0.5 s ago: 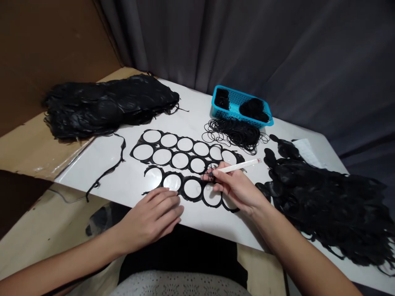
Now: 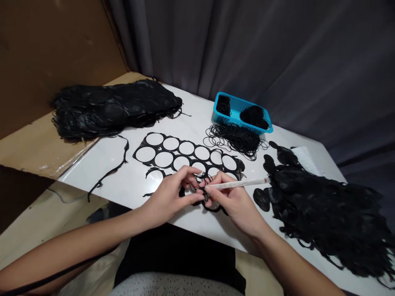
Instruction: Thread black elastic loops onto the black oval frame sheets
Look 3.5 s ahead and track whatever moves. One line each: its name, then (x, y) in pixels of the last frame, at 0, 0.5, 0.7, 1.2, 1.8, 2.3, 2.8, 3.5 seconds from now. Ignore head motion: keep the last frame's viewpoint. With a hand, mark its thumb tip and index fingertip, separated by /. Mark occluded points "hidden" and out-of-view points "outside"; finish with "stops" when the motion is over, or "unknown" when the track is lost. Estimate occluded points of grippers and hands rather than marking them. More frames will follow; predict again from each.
white pick tool: (238, 184) (232, 179) (244, 171) (219, 203) (211, 221) (260, 137) (217, 213) (219, 200)
small bunch of black elastic loops: (206, 185) (209, 186) (214, 175) (210, 184) (204, 190) (205, 190) (206, 190) hidden
left hand: (201, 195)/(202, 176) (199, 168)/(206, 158) (185, 174)/(191, 171) (182, 220)/(188, 206) stops
right hand: (206, 185)/(212, 192) (219, 185)/(223, 186) (226, 172)/(233, 176) (196, 203)/(198, 209) (196, 205)/(192, 208) (247, 136)/(250, 140) (193, 205)/(193, 211) (214, 180)/(208, 184)

